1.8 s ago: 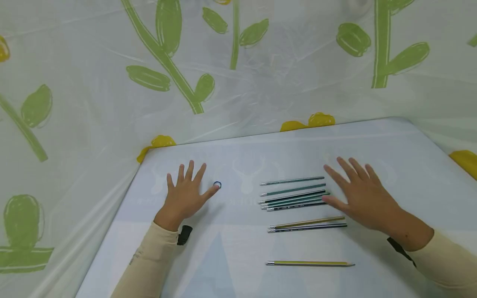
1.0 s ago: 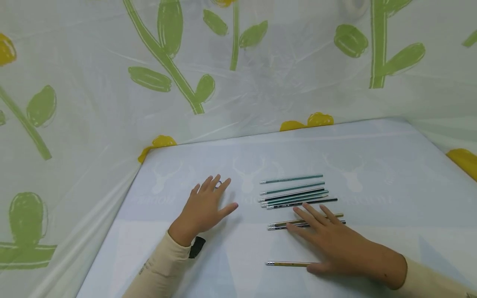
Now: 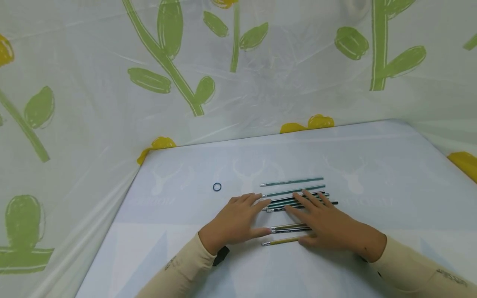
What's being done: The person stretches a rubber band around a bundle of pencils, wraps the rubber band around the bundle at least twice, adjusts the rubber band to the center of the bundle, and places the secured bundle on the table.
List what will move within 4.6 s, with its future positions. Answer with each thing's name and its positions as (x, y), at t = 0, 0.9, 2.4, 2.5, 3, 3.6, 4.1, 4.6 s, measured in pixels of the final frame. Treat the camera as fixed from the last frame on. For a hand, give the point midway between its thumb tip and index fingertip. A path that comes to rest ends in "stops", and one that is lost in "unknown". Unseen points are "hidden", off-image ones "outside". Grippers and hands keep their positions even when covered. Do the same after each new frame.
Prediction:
left hand: (269, 217) (272, 206) stops
right hand: (290, 225) (293, 203) (296, 203) (296, 203) (294, 205) (295, 204) stops

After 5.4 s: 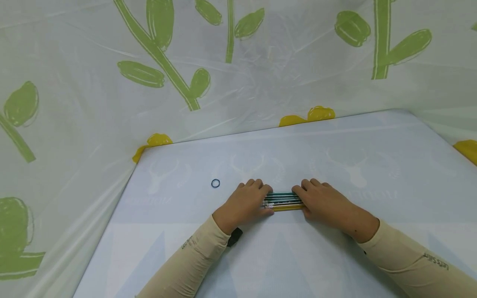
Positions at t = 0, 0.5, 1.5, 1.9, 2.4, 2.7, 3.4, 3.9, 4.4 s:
bundle of pencils: (294, 201) (294, 203) (296, 205) (297, 207) (299, 209) (302, 207) (307, 199) (311, 192) (309, 188)
left hand: (271, 204) (271, 206) (271, 209) (271, 209) (272, 213) (272, 214) (279, 206) (282, 194) (269, 168)
right hand: (298, 202) (300, 203) (303, 205) (304, 208) (304, 210) (304, 210) (305, 198) (306, 192) (305, 189)

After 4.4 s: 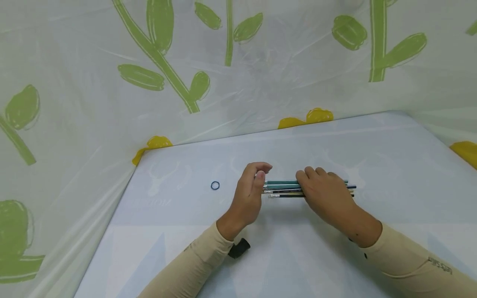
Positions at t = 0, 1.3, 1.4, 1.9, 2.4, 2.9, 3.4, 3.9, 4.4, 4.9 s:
bundle of pencils: (308, 189) (301, 188) (301, 189) (303, 190) (304, 189) (303, 187) stops
left hand: (268, 170) (269, 173) (269, 173) (271, 175) (275, 185) (275, 188) (274, 184) (273, 180) (270, 177) (270, 176)
right hand: (304, 190) (295, 189) (295, 189) (294, 191) (295, 191) (294, 186) (296, 182) (295, 185) stops

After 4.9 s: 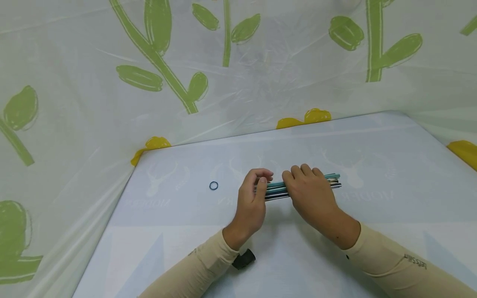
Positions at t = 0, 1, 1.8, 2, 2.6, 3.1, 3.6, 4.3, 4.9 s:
blue rubber band: (213, 185) (213, 185) (213, 185) (213, 185) (213, 185) (213, 185) (214, 184) (216, 179) (224, 177)
left hand: (268, 176) (262, 174) (252, 165) (246, 161) (222, 162) (213, 179) (212, 190) (212, 183) (219, 178)

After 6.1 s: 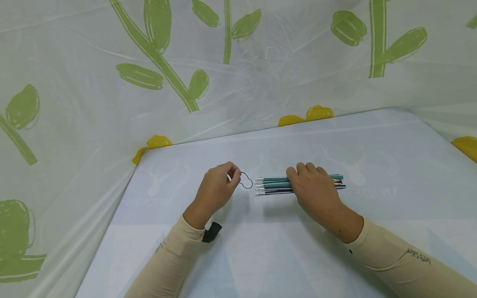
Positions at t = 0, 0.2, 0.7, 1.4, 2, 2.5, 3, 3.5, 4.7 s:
bundle of pencils: (300, 185) (299, 185) (297, 187) (301, 184) (303, 181) (304, 179) (307, 176) (309, 171) (309, 171)
blue rubber band: (245, 180) (248, 184) (252, 184) (259, 179) (265, 179) (267, 176) (268, 175) (270, 173) (273, 176)
left hand: (237, 175) (240, 177) (246, 178) (254, 181) (258, 186) (259, 185) (261, 186) (263, 187) (270, 194)
right hand: (296, 185) (296, 186) (296, 188) (297, 185) (300, 182) (301, 180) (304, 177) stops

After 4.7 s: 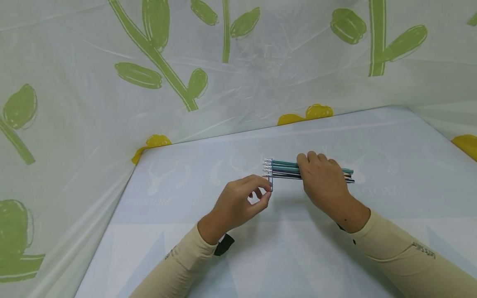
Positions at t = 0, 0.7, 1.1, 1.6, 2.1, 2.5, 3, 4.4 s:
bundle of pencils: (308, 171) (308, 170) (308, 169) (307, 169) (308, 168) (305, 169) (305, 169) (292, 182)
blue rubber band: (271, 175) (270, 173) (270, 171) (268, 171) (265, 166) (266, 168) (267, 171) (257, 185)
left hand: (268, 194) (266, 191) (263, 188) (260, 185) (256, 179) (261, 184) (268, 191) (252, 177)
right hand: (304, 173) (304, 171) (303, 171) (303, 171) (304, 169) (301, 170) (301, 170) (289, 181)

